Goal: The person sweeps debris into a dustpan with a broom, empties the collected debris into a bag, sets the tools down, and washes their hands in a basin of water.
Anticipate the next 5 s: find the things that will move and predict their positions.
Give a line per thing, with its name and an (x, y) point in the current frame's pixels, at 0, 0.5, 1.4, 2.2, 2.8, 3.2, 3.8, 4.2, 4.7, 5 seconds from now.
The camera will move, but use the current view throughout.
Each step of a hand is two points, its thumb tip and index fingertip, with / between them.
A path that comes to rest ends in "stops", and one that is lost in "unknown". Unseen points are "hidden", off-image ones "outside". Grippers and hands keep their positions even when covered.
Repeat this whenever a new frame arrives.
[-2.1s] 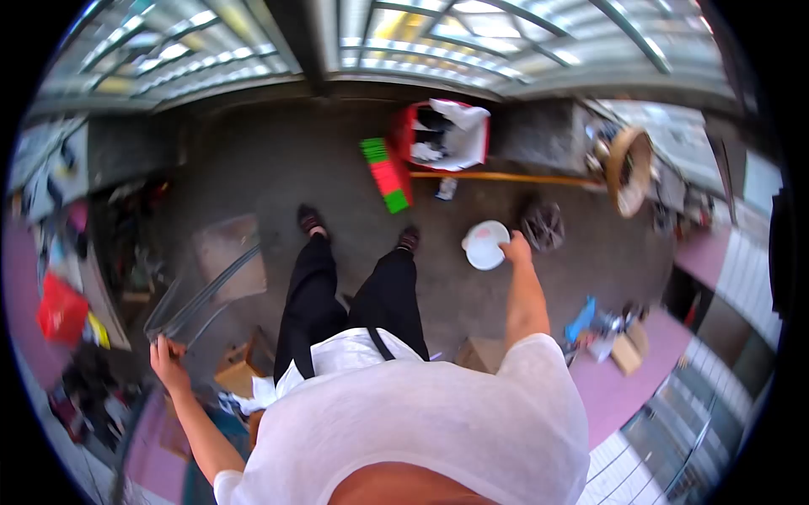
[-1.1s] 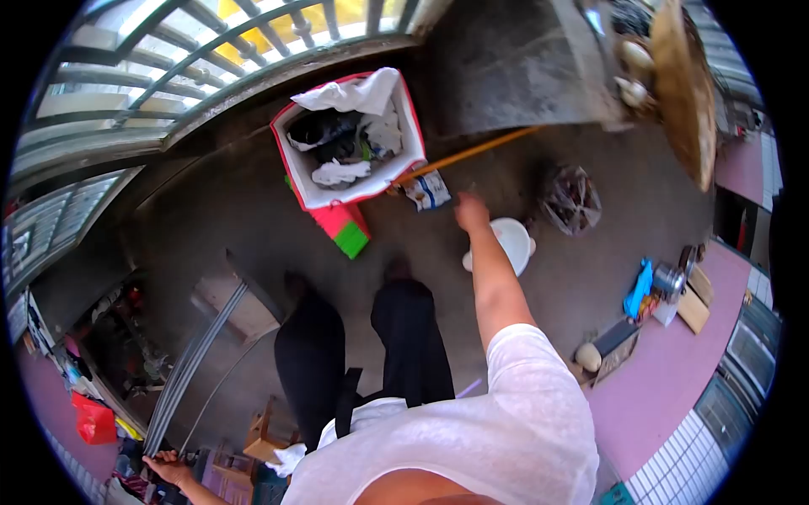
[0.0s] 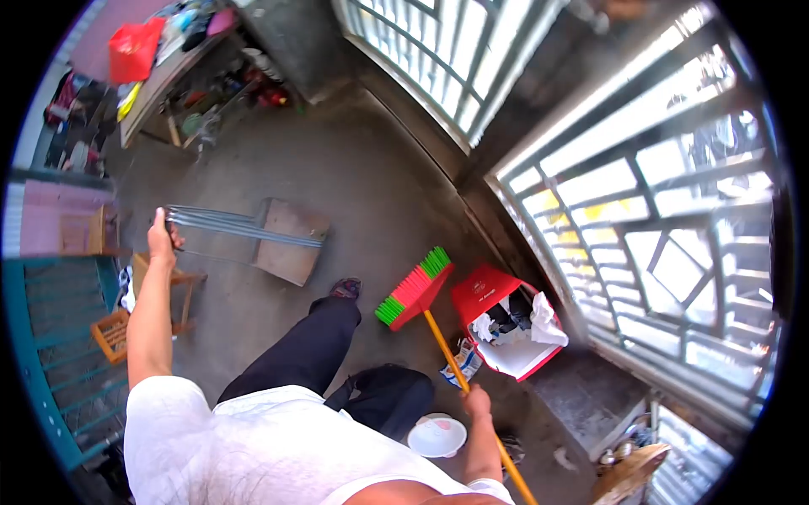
red and green broom with yellow handle: (449, 357) (423, 346) (401, 212) (466, 128) (557, 132) (612, 185) (668, 215) (684, 236) (681, 176) (691, 182)
long-handled metal dustpan: (288, 241) (177, 218) (174, 31) outside (592, 12) (605, 58) (632, 89) (645, 118) (651, 121) (644, 96)
left hand: (159, 207)/(168, 228) (84, 217)/(96, 234) (123, 47)/(122, 70) outside outside (583, 2)/(580, 9) (622, 34)/(620, 37) (643, 43)/(643, 50) (641, 48)/(642, 56) (627, 41)/(629, 50)
right hand: (462, 392)/(472, 391) (431, 418)/(442, 403) (385, 429)/(403, 422) (501, 251)/(504, 258) (536, 167)/(531, 179) (595, 187)/(592, 195) (656, 211)/(655, 212) (676, 227)/(676, 231) (692, 199)/(682, 204) (693, 198)/(687, 202)

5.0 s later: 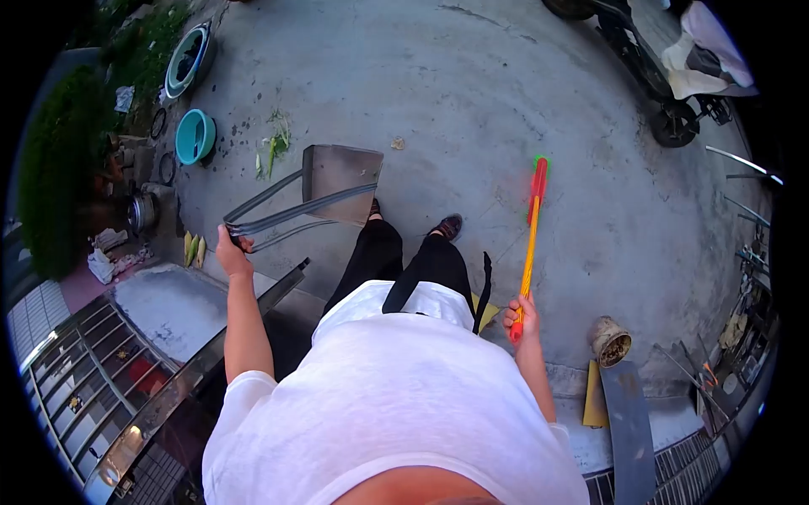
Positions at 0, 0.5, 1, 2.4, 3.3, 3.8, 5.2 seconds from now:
red and green broom with yellow handle: (532, 240) (339, 178) (301, 114) (217, 93) (199, 67) (188, 76) (200, 135)
long-handled metal dustpan: (341, 186) (254, 216) (234, 240) (208, 216) (213, 161) (213, 168) (259, 208)
left hand: (220, 225)/(236, 237) (200, 268)/(212, 271) (203, 293)/(214, 292) (198, 266)/(207, 261) (201, 238)/(211, 230) (201, 242)/(211, 231) (283, 252)/(289, 236)
right hand: (521, 297)/(523, 284) (338, 213)/(342, 220) (330, 149)/(333, 146) (234, 95)/(245, 85) (218, 47)/(225, 43) (206, 72)/(207, 68) (207, 83)/(208, 89)

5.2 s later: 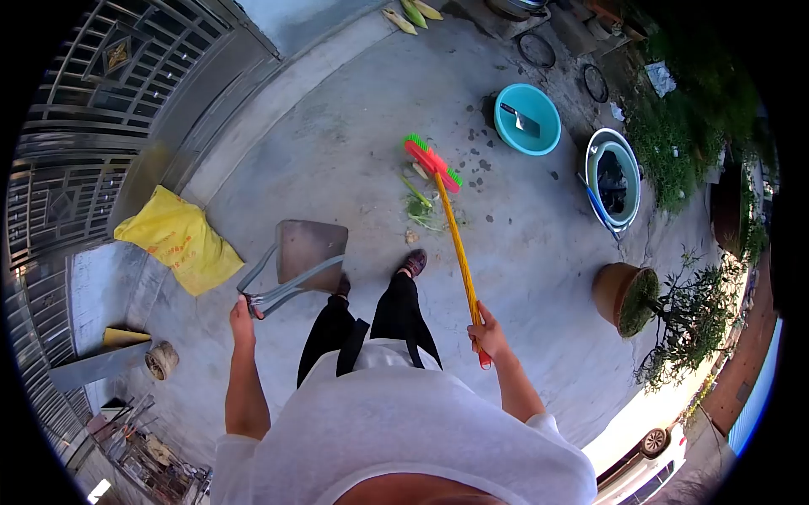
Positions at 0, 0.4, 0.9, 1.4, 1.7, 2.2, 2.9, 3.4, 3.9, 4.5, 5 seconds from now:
red and green broom with yellow handle: (455, 237) (448, 127) (447, 242) (369, 123) (396, 183) (340, 237) (389, 289) (319, 290) (355, 300) (372, 281) (303, 107)
long-handled metal dustpan: (310, 256) (301, 262) (306, 266) (302, 273) (292, 289) (260, 305) (243, 319) (263, 316) (247, 306) (239, 314) (228, 260)
left hand: (240, 296)/(253, 306) (229, 328)/(244, 335) (239, 316)/(254, 325) (238, 350)/(255, 354) (234, 348)/(249, 354) (217, 338)/(230, 345) (207, 351)/(220, 356) (206, 341)/(218, 348) (209, 344)/(221, 350) (200, 342)/(212, 348) (177, 308)/(190, 314)
right hand: (470, 329)/(480, 301) (450, 184)/(460, 163) (502, 336)/(502, 311) (402, 170)/(400, 150) (464, 246)/(456, 223) (394, 326)/(400, 303) (430, 359)/(434, 345) (382, 348)/(386, 336) (403, 382)/(409, 367) (401, 354)/(409, 342) (329, 166)/(336, 157)

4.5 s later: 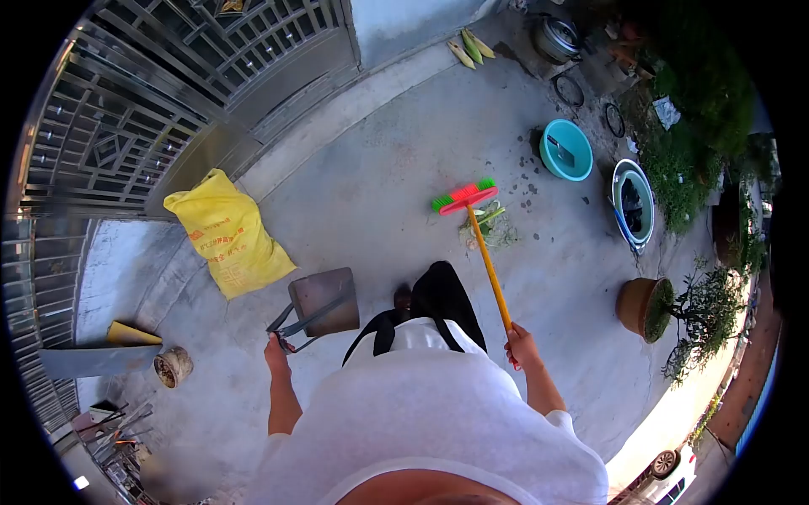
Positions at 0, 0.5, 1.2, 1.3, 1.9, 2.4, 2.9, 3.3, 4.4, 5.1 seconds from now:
red and green broom with yellow handle: (488, 263) (429, 108) (471, 199) (469, 210) (455, 226) (452, 217) (436, 220) stops
long-handled metal dustpan: (324, 303) (325, 241) (340, 142) (345, 139) (382, 160) (418, 169) (379, 142) (340, 126) (357, 133) (355, 139)
left hand: (270, 332)/(283, 341) (254, 286)/(269, 295) (287, 145)/(292, 163) (292, 135)/(294, 153) (350, 103)/(346, 117) (370, 107)/(364, 119) (345, 88)/(338, 101) (315, 86)/(312, 98) (319, 87)/(314, 101) (307, 95)/(304, 107)
right hand: (510, 331)/(511, 323) (454, 159)/(453, 154) (483, 278)/(486, 273) (468, 295)/(471, 291) (415, 299)/(422, 294) (403, 250)/(413, 251) (539, 267)/(544, 246) unknown

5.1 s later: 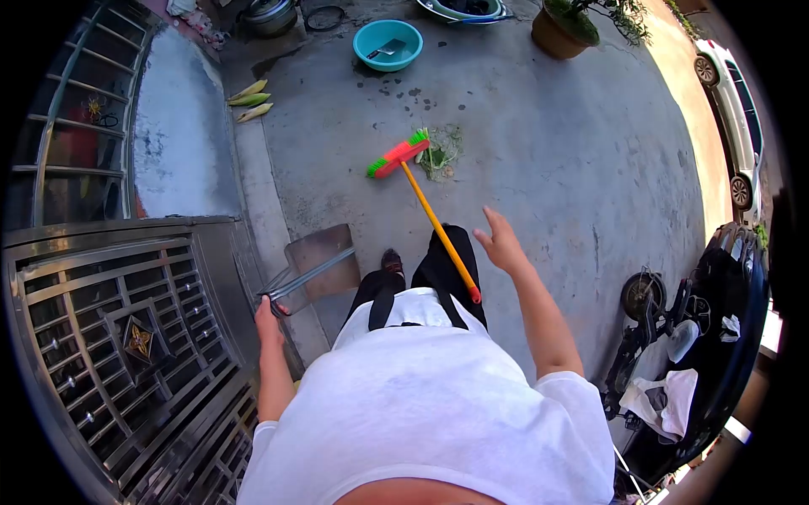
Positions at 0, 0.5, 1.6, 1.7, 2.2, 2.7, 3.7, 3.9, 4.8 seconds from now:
red and green broom with yellow handle: (431, 217) (437, 203) (476, 158) (478, 157) (444, 136) (432, 98) (416, 99) (379, 98) (296, 26)
long-handled metal dustpan: (322, 263) (335, 257) (390, 103) (391, 96) (386, 87) (382, 88) (349, 87) (340, 92) (263, 119)
pile of green vegetable scraps: (436, 155) (436, 155) (436, 155) (436, 155) (436, 155) (380, 126) (353, 130) (349, 137) (281, 180)
left hand: (262, 295)/(274, 302) (269, 284)/(280, 293) (360, 112)/(351, 123) (371, 104)/(362, 111) (396, 107)/(389, 108) (376, 101)/(372, 104) (359, 101)/(354, 106) (357, 104)/(349, 109) (267, 132)/(267, 142)
right hand: (475, 234)/(487, 211) (461, 266)/(459, 265) (490, 238)/(498, 221) (490, 247)/(501, 232) (428, 189)/(444, 190) (445, 167)/(454, 166) (424, 158)/(442, 153) (412, 157)/(423, 154) (331, 36)/(328, 31)

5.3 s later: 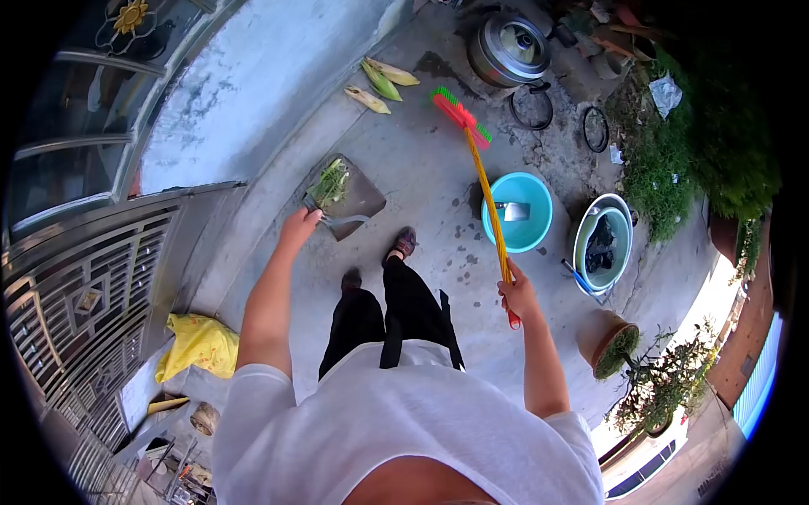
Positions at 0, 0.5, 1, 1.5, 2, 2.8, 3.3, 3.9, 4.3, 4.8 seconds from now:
red and green broom with yellow handle: (488, 196) (436, 236) (402, 326) (383, 358) (353, 298) (369, 397) (351, 403) (347, 402) (375, 407) (384, 370)
long-handled metal dustpan: (344, 197) (345, 191) (324, 229) (316, 258) (314, 236) (318, 250) (330, 260) (344, 294) (347, 292) (343, 263)
pile of green vegetable scraps: (330, 184) (335, 180) (330, 191) (319, 213) (318, 194) (320, 204) (331, 206) (345, 231) (349, 231) (345, 214)
left hand: (319, 213)/(315, 219) (346, 203)/(339, 210) (294, 249)/(287, 255) (283, 240)/(278, 252) (303, 234)/(295, 240) (276, 234)/(267, 239) (288, 237)/(277, 239) (305, 263)/(291, 264) (303, 268)/(289, 268) (318, 272)/(309, 263)
right hand: (501, 286)/(508, 261) (472, 333)/(475, 305) (375, 426)/(394, 411) (350, 427)/(367, 414) (339, 382)/(351, 362) (325, 415)/(333, 409) (295, 435)/(305, 430) (303, 408)/(314, 404) (324, 438)/(336, 427) (335, 399)/(355, 393)

